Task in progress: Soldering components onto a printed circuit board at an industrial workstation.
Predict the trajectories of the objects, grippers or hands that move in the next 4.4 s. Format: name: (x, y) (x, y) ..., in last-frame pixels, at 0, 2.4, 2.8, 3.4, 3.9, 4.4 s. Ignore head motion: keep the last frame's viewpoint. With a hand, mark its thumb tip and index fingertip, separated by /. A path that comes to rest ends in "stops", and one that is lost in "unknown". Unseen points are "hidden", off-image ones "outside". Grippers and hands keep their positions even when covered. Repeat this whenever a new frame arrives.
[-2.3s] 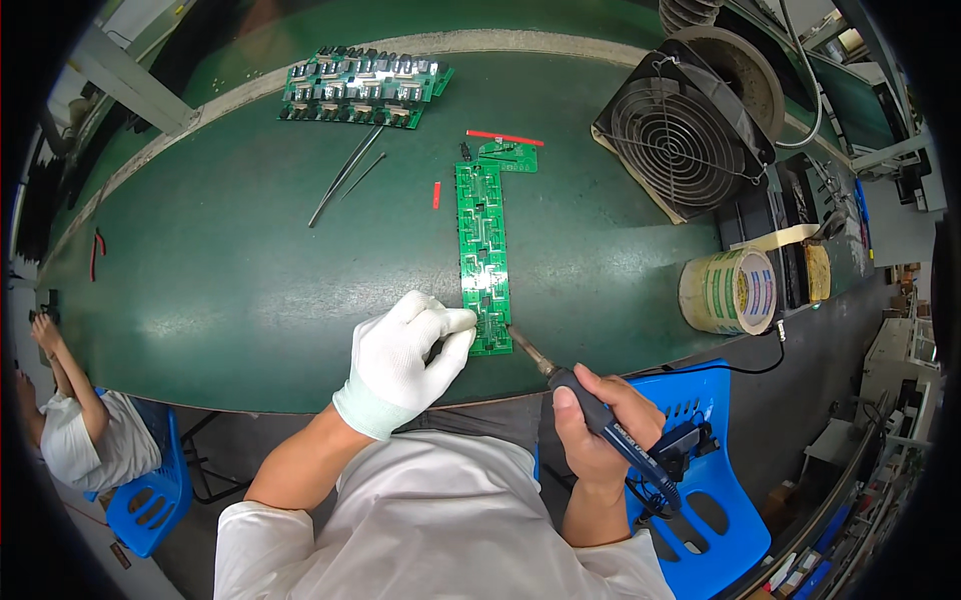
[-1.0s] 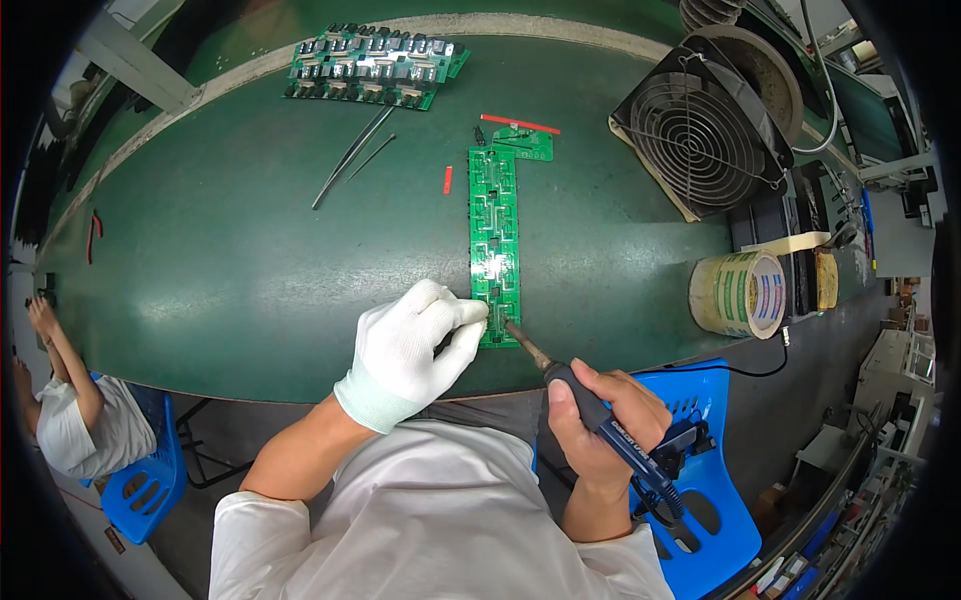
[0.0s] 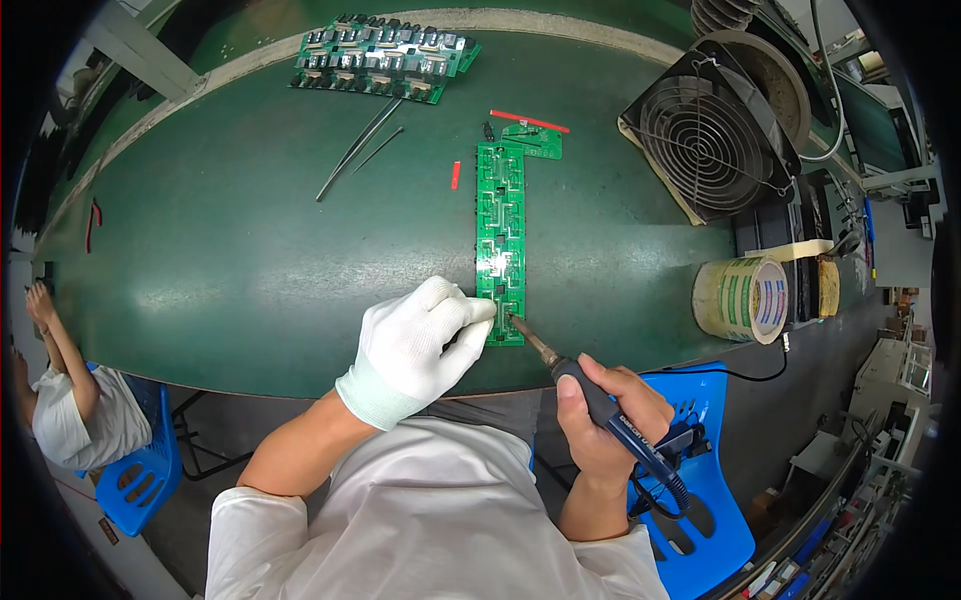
soldering iron with dark blue handle: (590, 394) (758, 416) (770, 369) (770, 372) (699, 411) (567, 341)
right hand: (562, 382)/(583, 364) (729, 379)/(786, 403) (756, 352)/(805, 362) (757, 353)/(804, 361) (656, 385)/(735, 393) (506, 355)/(574, 306)

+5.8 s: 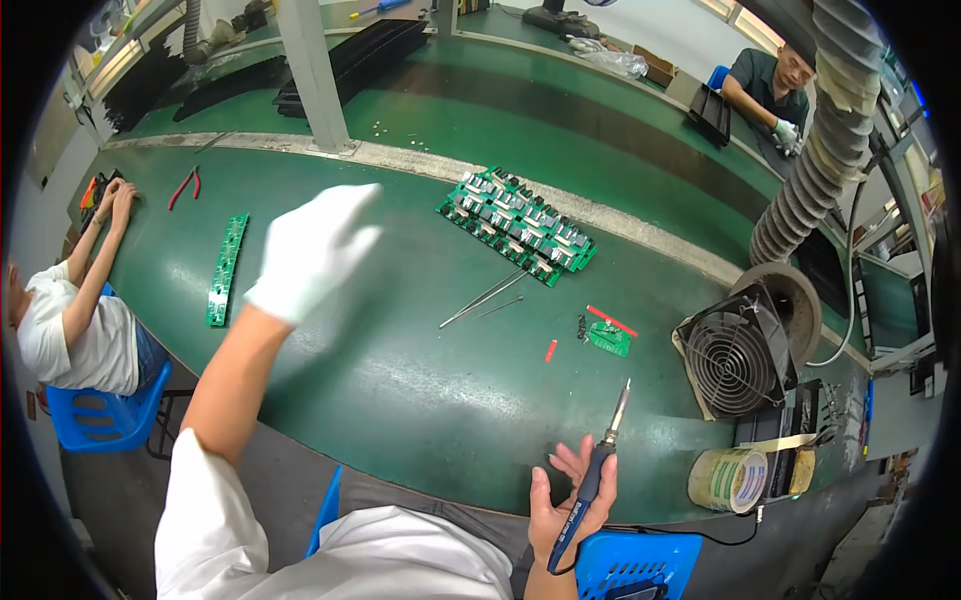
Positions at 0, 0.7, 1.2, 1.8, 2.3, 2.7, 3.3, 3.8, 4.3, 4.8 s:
soldering iron with dark blue handle: (595, 471) (611, 470) (607, 460) (609, 456) stops
long green circuit board: (520, 219) (508, 376) (506, 426) (512, 414) stops
left hand: (358, 233)/(361, 190) (433, 359)/(476, 312) (442, 417)/(474, 379) (445, 393)/(464, 382) (446, 392)/(466, 381) (446, 392)/(467, 379) (446, 393)/(467, 380) (449, 395)/(467, 379) (452, 399)/(467, 383) (450, 404)/(462, 389)
right hand: (535, 478)/(611, 453) (544, 474)/(630, 448) (558, 469)/(618, 433) (570, 455)/(623, 426) (571, 455)/(624, 427) (573, 453)/(625, 426) (578, 454)/(624, 425) stops

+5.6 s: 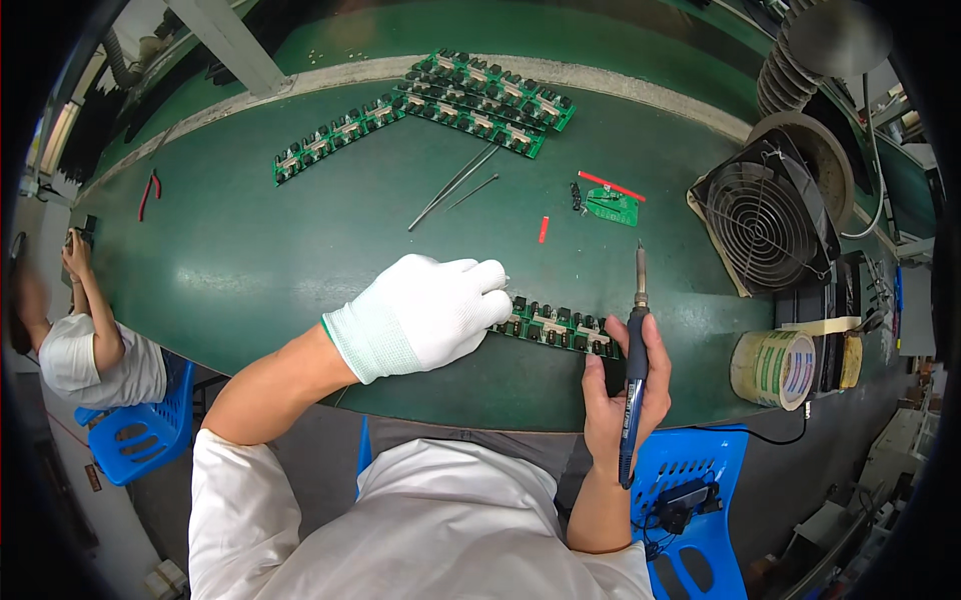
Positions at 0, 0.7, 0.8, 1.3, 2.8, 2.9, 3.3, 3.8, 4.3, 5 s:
soldering iron with dark blue handle: (637, 354) (671, 355) (671, 355) (632, 407) (623, 372) (620, 372) (619, 373) (622, 378) (594, 392) (615, 392)
long green circuit board: (533, 322) (548, 336) (547, 334) (515, 351) (514, 352) (514, 352) (514, 352) (514, 352) (523, 358) (532, 370)
thin solder wire: (341, 396) (371, 371) (370, 372) hidden hidden hidden hidden hidden hidden hidden
left hand: (469, 314)/(484, 310) (498, 319)/(519, 291) (500, 302)/(522, 272) (455, 312)/(466, 288) (476, 345)/(484, 338) (477, 344)/(485, 337) (480, 345)/(488, 334) (479, 345)/(487, 332) (469, 316)/(486, 294) (477, 354)/(499, 349)
right hand: (595, 364)/(647, 314) (618, 358)/(681, 316) (618, 358)/(681, 315) (599, 412)/(649, 372) (593, 360)/(601, 345) (593, 361)/(600, 346) (591, 363)/(599, 345) (595, 371)/(605, 347) (558, 404)/(599, 350) (574, 403)/(622, 372)

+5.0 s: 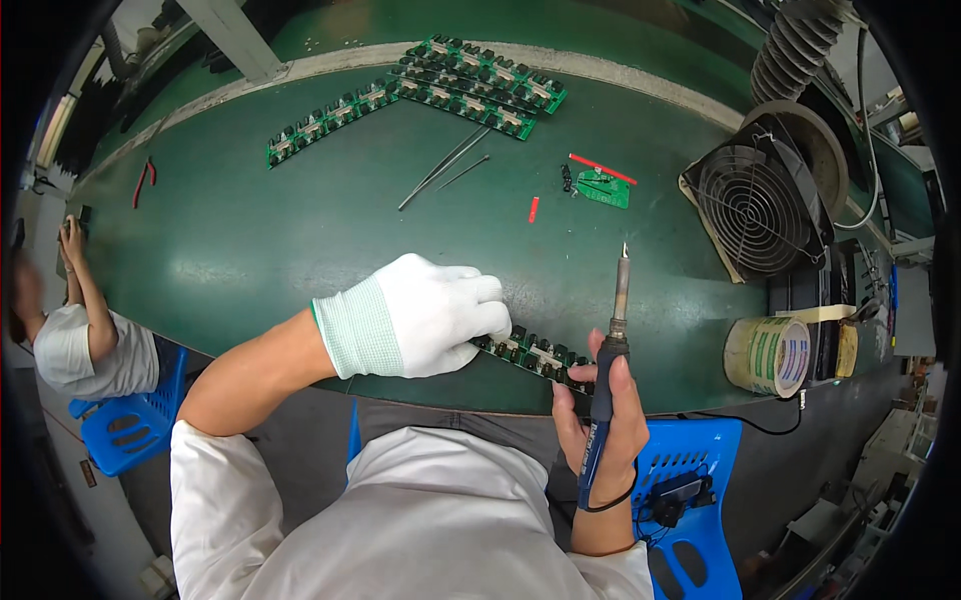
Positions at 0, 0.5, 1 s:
soldering iron with dark blue handle: (607, 375) (639, 396) (672, 417)
long green circuit board: (522, 352) (532, 349) (550, 339)
thin solder wire: hidden (365, 375) (386, 344)

